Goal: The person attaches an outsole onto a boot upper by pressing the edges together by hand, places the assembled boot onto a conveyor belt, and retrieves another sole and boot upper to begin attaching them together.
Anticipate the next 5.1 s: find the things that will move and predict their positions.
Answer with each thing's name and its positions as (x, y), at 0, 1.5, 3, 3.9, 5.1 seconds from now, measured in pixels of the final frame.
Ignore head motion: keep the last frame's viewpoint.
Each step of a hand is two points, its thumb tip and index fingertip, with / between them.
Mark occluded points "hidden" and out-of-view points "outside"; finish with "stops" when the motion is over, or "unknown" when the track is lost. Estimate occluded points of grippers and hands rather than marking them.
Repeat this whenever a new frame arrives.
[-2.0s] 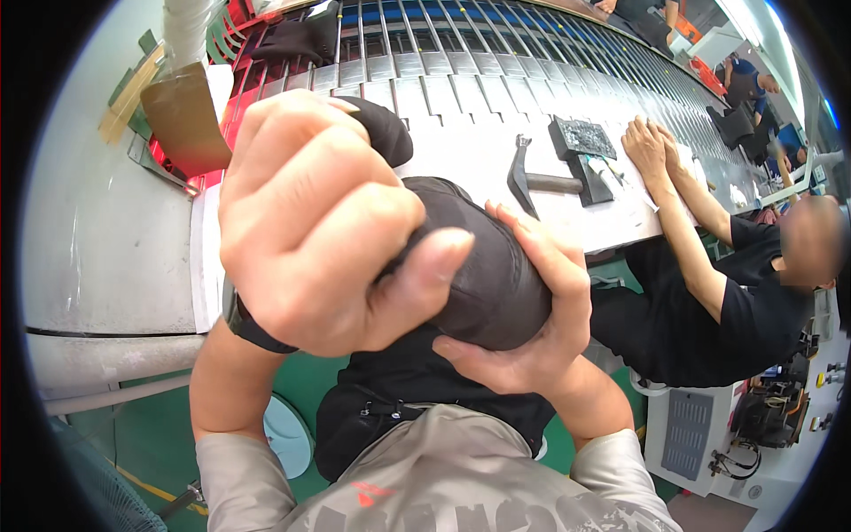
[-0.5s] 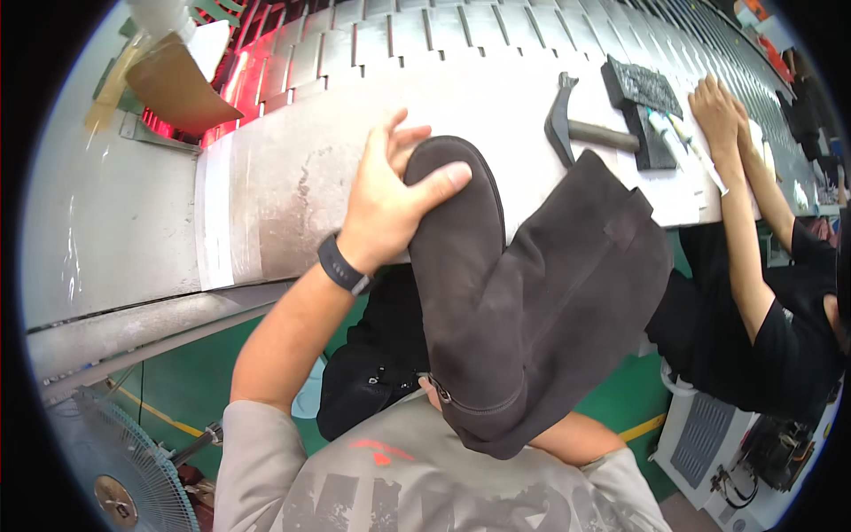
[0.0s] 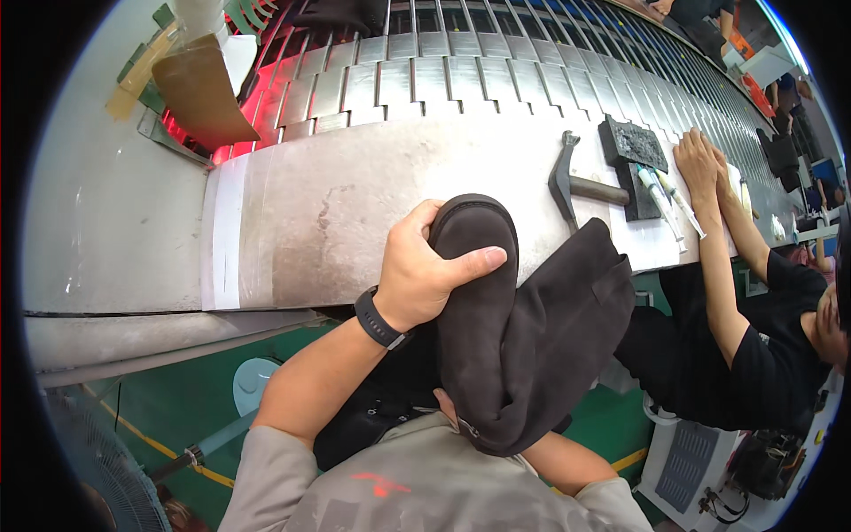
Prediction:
dark suede boot: (525, 332) (674, 248) (563, 63) stops
left hand: (502, 252)/(479, 215) (372, 269)/(365, 255) (298, 367)/(314, 379) (297, 237)/(286, 249) (310, 236)/(298, 250)
right hand: (442, 399)/(446, 362) (806, 245)/(748, 169) (422, 128)/(442, 114) (425, 128)/(449, 112) (447, 126)/(466, 104)

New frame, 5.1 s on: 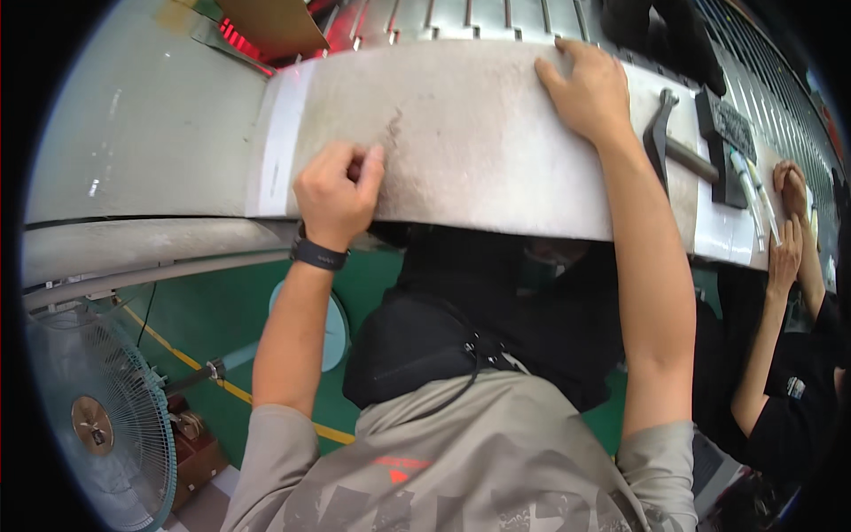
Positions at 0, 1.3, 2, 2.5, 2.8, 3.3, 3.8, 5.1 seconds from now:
left hand: (377, 147)/(362, 160) (429, 350)/(433, 345) (335, 42)/(324, 25) (355, 51)/(346, 52) (354, 54)/(347, 56) (359, 54)/(350, 54) (357, 58)/(348, 57) (353, 66)/(343, 63)
right hand: (541, 57)/(561, 40) (547, 59)/(565, 43) (554, 64)/(566, 52) (557, 65)/(567, 46) (550, 67)/(562, 49) (556, 66)/(569, 54) (549, 70)/(563, 59) (538, 74)/(550, 68)

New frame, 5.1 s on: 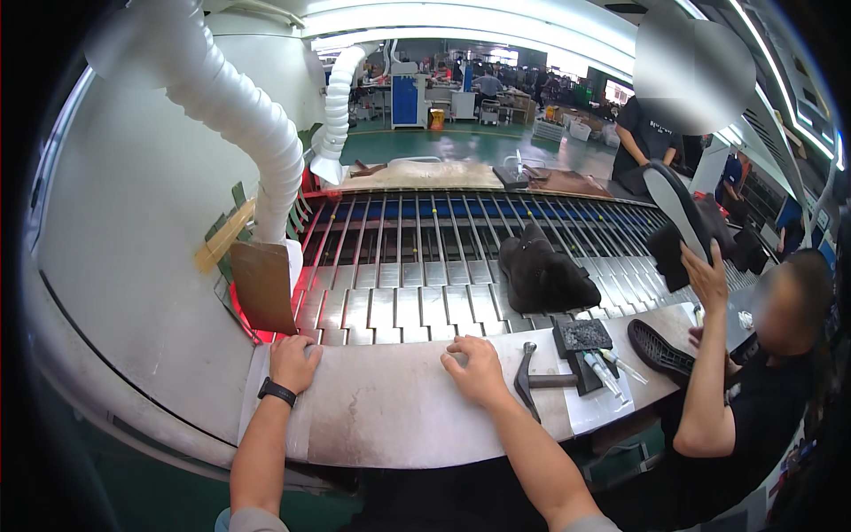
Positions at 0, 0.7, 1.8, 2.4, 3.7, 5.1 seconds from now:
left hand: (318, 345)/(310, 341) (325, 441)/(321, 442) (325, 441)/(316, 440) (323, 427)/(319, 429) (347, 416)/(342, 419) (360, 415)/(357, 417)
right hand: (443, 354)/(451, 346) (479, 426)/(494, 430) (502, 452)/(520, 455) (464, 416)/(485, 431) (487, 391)/(507, 406) (469, 354)/(472, 345)

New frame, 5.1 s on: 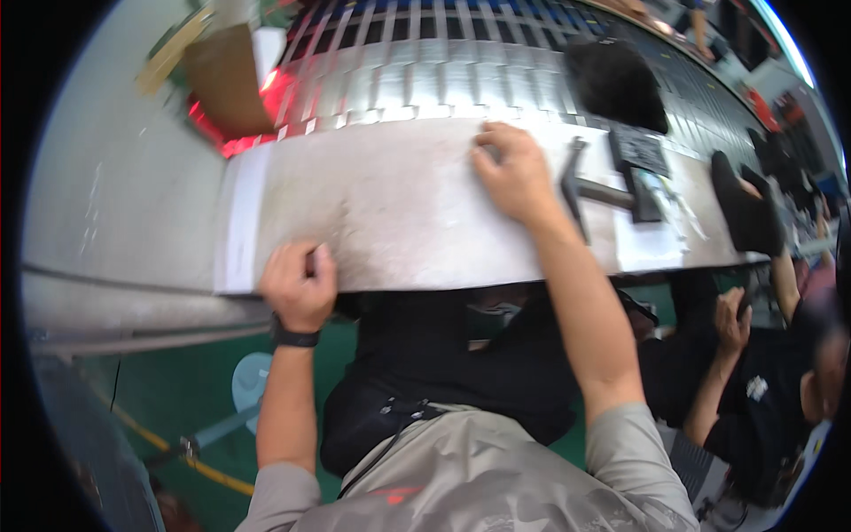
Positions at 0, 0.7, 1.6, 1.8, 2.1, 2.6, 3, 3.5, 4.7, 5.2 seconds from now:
left hand: (319, 245)/(314, 248) (303, 240)/(299, 242) (346, 228)/(337, 221) (343, 228)/(335, 222) (342, 228)/(334, 224) (336, 227)/(326, 223) (335, 227)/(327, 222) (331, 228)/(323, 224) (327, 232)/(318, 227) (319, 237)/(309, 231)
right hand: (476, 150)/(481, 139) (447, 296)/(456, 301) (457, 253)/(455, 242) (454, 253)/(453, 241) (452, 249)/(451, 236) (441, 263)/(438, 247) (449, 272)/(454, 255) (450, 273)/(446, 264) (447, 337)/(440, 326) (447, 342)/(443, 335)

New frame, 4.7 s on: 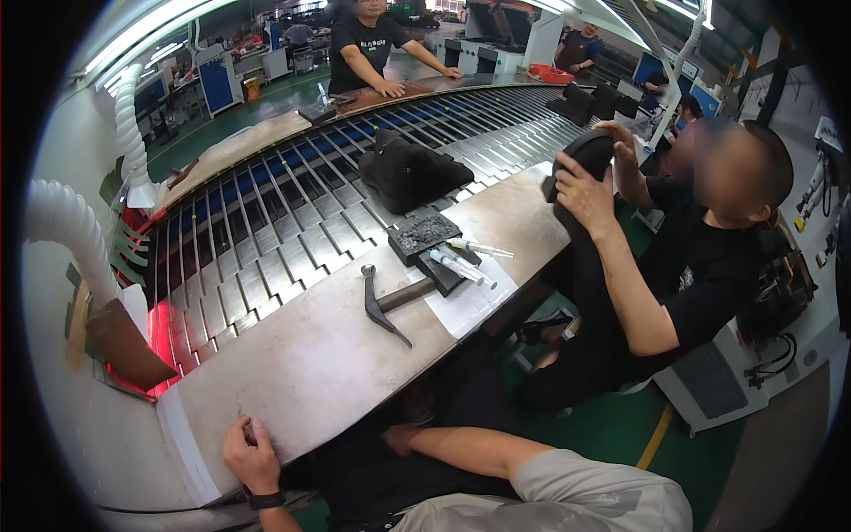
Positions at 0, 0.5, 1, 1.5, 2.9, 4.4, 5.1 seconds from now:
left hand: (252, 420)/(246, 419) (249, 425)/(242, 424) (253, 423)/(246, 424) (255, 423)/(248, 425) (238, 431)/(232, 430) (232, 438)/(227, 438) (236, 437)/(230, 438)
right hand: (402, 447)/(393, 443) (402, 451)/(397, 448) (397, 447)/(398, 444) (401, 447)/(404, 445) (398, 462)/(395, 458) stops

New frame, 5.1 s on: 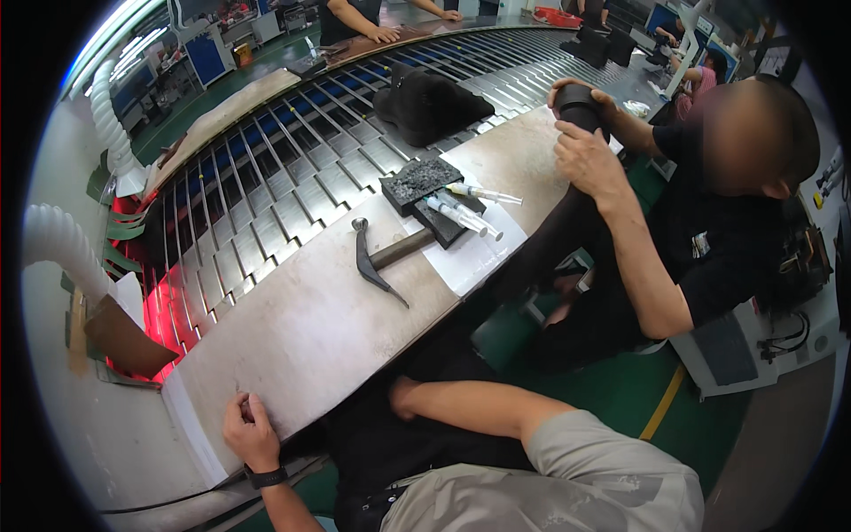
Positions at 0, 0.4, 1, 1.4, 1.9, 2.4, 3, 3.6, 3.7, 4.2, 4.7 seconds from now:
black rubber outsole: hidden hidden hidden hidden hidden hidden (174, 320) (191, 247) (194, 237) (252, 363) (268, 350)
left hand: (250, 393)/(245, 394) (251, 399)/(245, 400) (258, 398)/(250, 400) (238, 395)/(231, 390) (160, 337)/(161, 335) (145, 371)/(143, 372) (199, 289)/(194, 288) (208, 272)/(168, 245) (213, 268)/(164, 234) (279, 420)/(223, 393) (202, 299)/(185, 294)
right hand: (411, 411)/(408, 406) (411, 409)/(409, 405) (417, 406)/(418, 401) (421, 406)/(422, 403) (427, 414)/(429, 412) (419, 421)/(421, 421) (410, 423)/(409, 421) (401, 417)/(400, 412) (400, 418)/(400, 412) (383, 425)/(380, 415) (315, 411)/(283, 376)

